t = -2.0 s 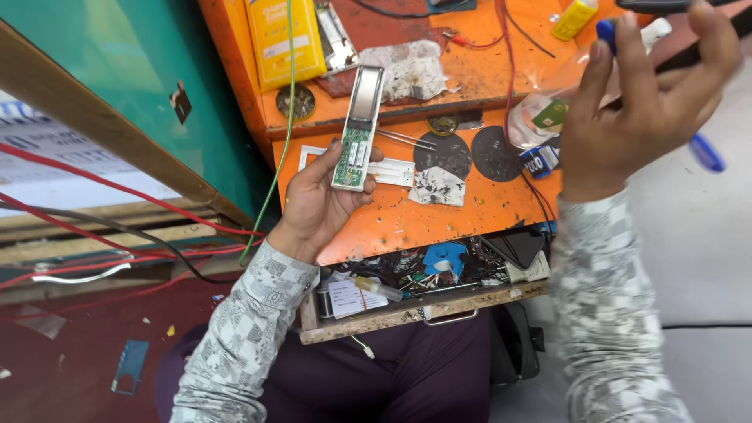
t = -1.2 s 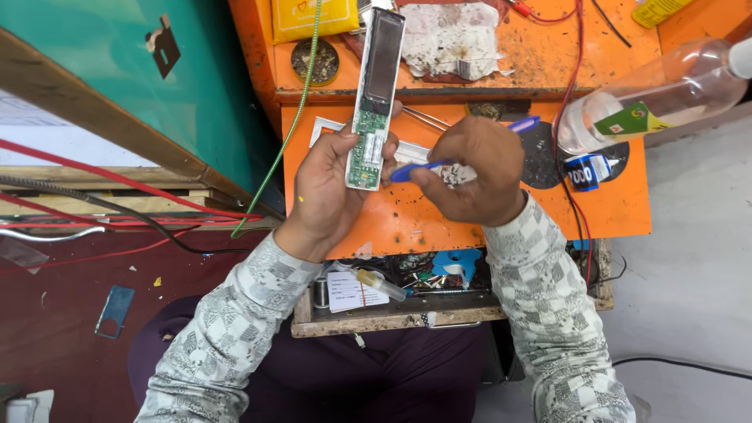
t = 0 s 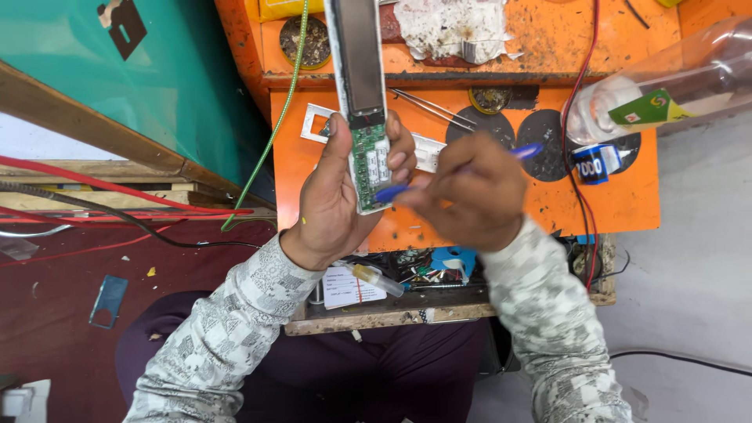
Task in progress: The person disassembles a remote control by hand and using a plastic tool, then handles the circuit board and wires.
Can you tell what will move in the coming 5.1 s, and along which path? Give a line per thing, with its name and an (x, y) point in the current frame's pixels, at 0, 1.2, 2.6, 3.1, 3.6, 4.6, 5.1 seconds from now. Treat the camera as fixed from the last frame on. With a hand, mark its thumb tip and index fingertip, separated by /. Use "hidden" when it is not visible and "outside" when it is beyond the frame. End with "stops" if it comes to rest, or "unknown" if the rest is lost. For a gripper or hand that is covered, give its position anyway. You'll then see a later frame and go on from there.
blue toothbrush: (458, 172) (447, 179) (470, 167) (453, 176) (505, 192) (447, 187) (454, 186)
long green and white circuit board: (363, 94) (372, 98) (378, 98) (381, 102) (381, 105) (392, 109) (393, 109)
white remote front casing: (360, 96) (368, 100) (376, 100) (378, 104) (379, 108) (390, 111) (391, 111)
left hand: (330, 115)/(395, 140) (336, 120)/(399, 140) (348, 117)/(407, 144) (347, 117)/(407, 141) (349, 118)/(409, 144) (357, 118)/(414, 137) (357, 115)/(418, 136)
right hand: (385, 199)/(425, 199) (388, 222)/(421, 205) (403, 200)/(433, 186) (397, 216)/(420, 197) (431, 203)/(481, 167) (392, 206)/(396, 190) (391, 215)/(397, 191)

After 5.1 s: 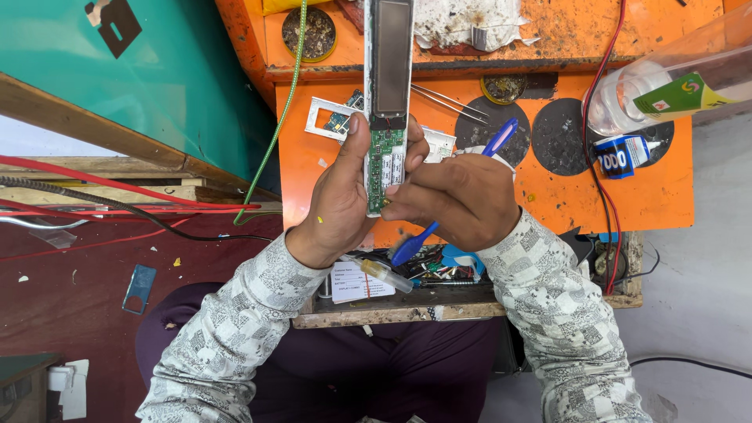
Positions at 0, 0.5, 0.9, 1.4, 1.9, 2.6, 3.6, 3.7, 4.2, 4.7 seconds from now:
blue toothbrush: (458, 192) (465, 183) (505, 179) (514, 181) (521, 181) (504, 167) (495, 167) (494, 172) (508, 177) (520, 185)
long green and white circuit board: (389, 106) (392, 98) (459, 89) hidden hidden (425, 100) (404, 92) (401, 99) (421, 110) (424, 119)
white remote front casing: (387, 108) (390, 101) (454, 91) (473, 115) (481, 130) (417, 104) (401, 95) (396, 101) (417, 114) (415, 126)
left hand: (348, 113)/(418, 135) (351, 111)/(419, 132) (412, 159)/(435, 135) (446, 174)/(436, 119) (446, 185)/(434, 112) (432, 168)/(453, 118) (404, 128)/(422, 107) (387, 124)/(403, 82) (387, 123)/(409, 62) (397, 135)/(420, 75)
right hand: (388, 222)/(394, 196) (383, 205)/(406, 179) (440, 160)/(499, 79) (462, 159)/(496, 89) (463, 163)/(487, 100) (433, 138)/(461, 77) (418, 149)/(441, 84) (416, 152)/(440, 86) (422, 151)/(458, 105) (429, 162)/(466, 118)

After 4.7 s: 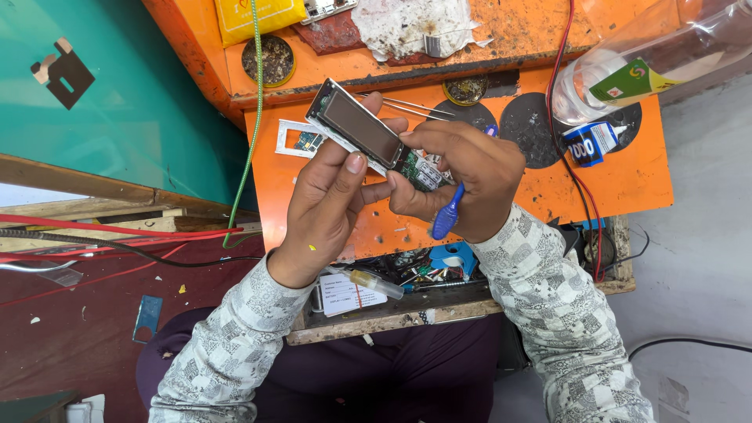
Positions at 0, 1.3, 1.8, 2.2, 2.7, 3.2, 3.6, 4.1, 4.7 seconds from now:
blue toothbrush: (463, 184) (467, 201) (449, 200) (454, 188) (454, 195) (451, 201) (452, 192) (493, 181) (512, 177)
long green and white circuit board: (378, 139) (328, 148) (296, 140) (297, 139) (314, 136) (332, 146) (348, 118) (384, 115) (387, 168)
white remote front casing: (371, 146) (325, 150) (295, 143) (294, 147) (301, 159) (314, 168) (325, 159) (331, 174) (355, 181)
left hand: (355, 155)/(373, 103) (281, 146)/(307, 94) (265, 160)/(275, 102) (283, 169)/(277, 109) (280, 158)/(278, 101) (290, 154)/(301, 107) (313, 149)/(302, 96) (340, 164)/(317, 125) (354, 175)/(331, 125)
right hand: (387, 173)/(411, 135) (388, 241)/(426, 177) (380, 207)/(386, 155) (381, 186)/(376, 149) (398, 194)/(393, 149) (373, 205)/(390, 148) (395, 157)/(388, 120) (453, 140)/(432, 127) (454, 156)/(438, 137)

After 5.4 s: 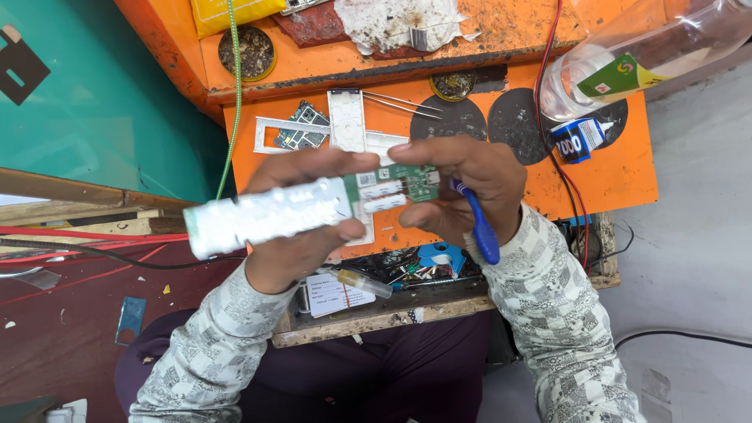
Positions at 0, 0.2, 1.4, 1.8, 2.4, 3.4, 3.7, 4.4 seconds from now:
blue toothbrush: (465, 193) (465, 186) (460, 188) (467, 179) outside hidden hidden hidden
long green and white circuit board: (317, 206) (288, 191) (272, 193) (266, 174) (256, 108) (284, 133) (291, 137) (300, 137)
left hand: (370, 231)/(328, 152) (339, 215)/(293, 144) (323, 223)/(306, 165) (316, 208)/(306, 153) (291, 161)/(305, 90) (288, 199)/(340, 123) (291, 202)/(347, 118) (303, 198)/(357, 124)
right hand: (399, 220)/(405, 154) (390, 213)/(398, 148) (392, 233)/(398, 173) (404, 249)/(422, 152) outside outside outside outside

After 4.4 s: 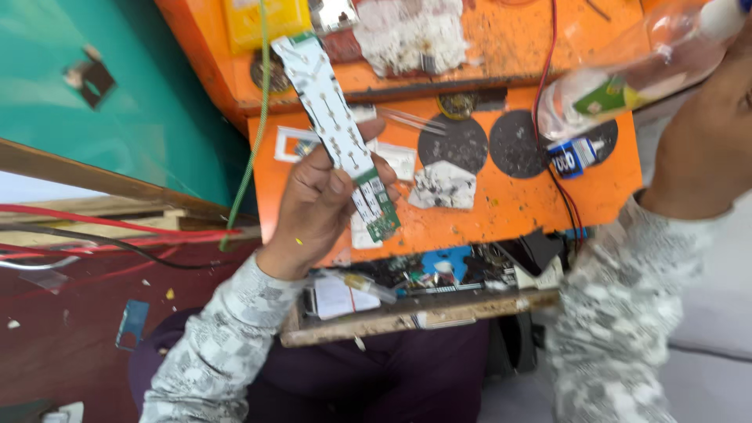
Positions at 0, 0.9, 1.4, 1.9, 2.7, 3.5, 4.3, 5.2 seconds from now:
blue toothbrush: hidden (445, 186) (461, 182) (466, 174) (455, 202) (445, 212) (465, 199) (444, 219)
long green and white circuit board: (337, 139) (345, 136) (357, 143) (347, 144) (347, 153) (351, 162) (340, 161) (345, 163)
left hand: (341, 182)/(378, 132) (353, 178)/(378, 141) (373, 187)/(392, 148) (368, 187)/(386, 145) (366, 203)/(389, 158) (373, 211)/(391, 165) (362, 212)/(383, 165) (360, 210)/(384, 161)
right hand: (735, 62)/(722, 33) (393, 218)/(405, 205) (397, 221)/(413, 207) (403, 209)/(425, 206) (397, 226)/(417, 232) (402, 234)/(415, 236) (403, 229)/(418, 226) (405, 240)/(420, 240)

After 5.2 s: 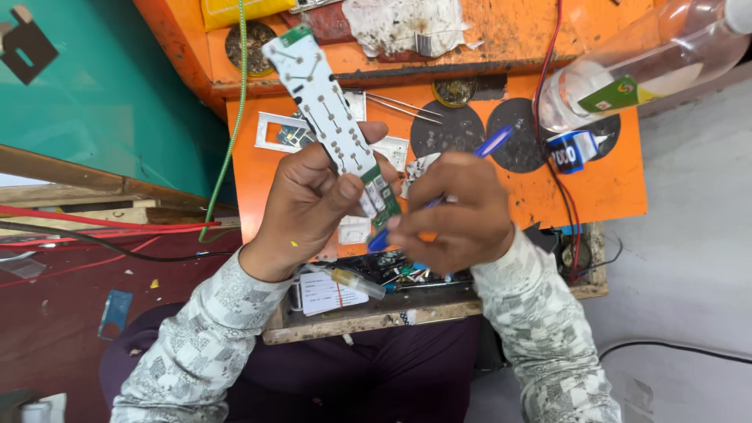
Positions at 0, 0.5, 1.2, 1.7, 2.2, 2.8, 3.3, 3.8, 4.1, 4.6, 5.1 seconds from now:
blue toothbrush: (441, 194) (476, 191) (451, 195) (469, 189) (462, 195) (469, 195) (483, 185) (479, 184) (482, 180) (479, 174) (476, 173)
long green and white circuit board: (335, 130) (338, 144) (337, 154) (340, 153) (345, 158) (345, 157) (343, 152) (339, 151) (347, 147) (349, 141) (344, 142)
left hand: (351, 180)/(378, 130) (322, 144)/(357, 126) (326, 149)/(362, 135) (335, 152)/(368, 136) (336, 155)/(367, 132) (337, 155)/(371, 131) (340, 157)/(373, 130) (340, 159)/(373, 125) (355, 167)/(382, 129) (370, 182)/(386, 137) (368, 182)/(382, 139)
right hand: (399, 216)/(415, 215) (433, 219)/(452, 204) (404, 216)/(415, 215) (408, 225)/(417, 225) (411, 224)/(422, 224) (415, 235)/(429, 225) (421, 229)/(436, 221) (424, 218)/(433, 220) (425, 212)/(440, 206) (412, 212)/(424, 203) (417, 204)/(423, 204)

